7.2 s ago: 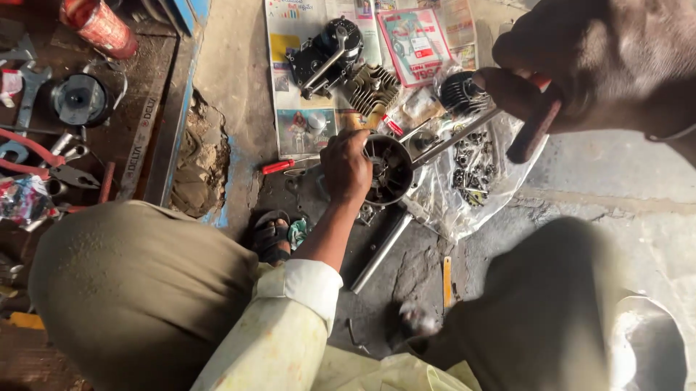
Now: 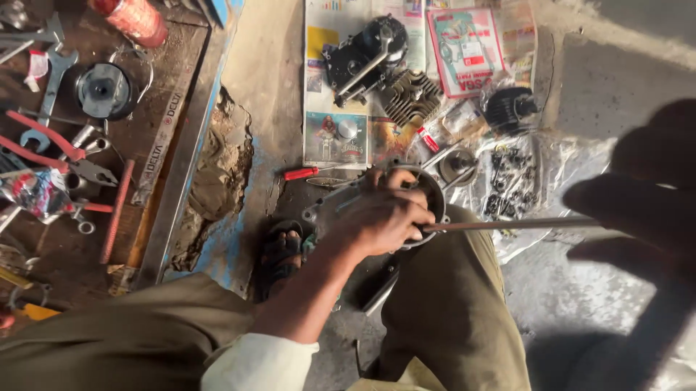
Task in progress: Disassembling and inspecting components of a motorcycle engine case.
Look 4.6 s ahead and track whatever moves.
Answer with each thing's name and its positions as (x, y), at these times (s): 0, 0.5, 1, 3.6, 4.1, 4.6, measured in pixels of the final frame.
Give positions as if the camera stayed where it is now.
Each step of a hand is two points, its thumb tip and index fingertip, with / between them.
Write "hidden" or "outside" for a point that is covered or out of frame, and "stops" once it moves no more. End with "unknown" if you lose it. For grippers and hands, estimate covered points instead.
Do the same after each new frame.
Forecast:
T-handle socket wrench: (560, 223) (499, 189) (479, 182) hidden hidden (529, 230)
aluminium engine crankcase: (381, 212) (395, 214) (391, 209) (372, 204) (376, 205) (398, 207)
left hand: (414, 236)/(427, 220) (391, 236)/(397, 230) (384, 229)/(391, 226) (390, 159)/(387, 155) (393, 162)/(392, 156) (402, 202)/(406, 185)

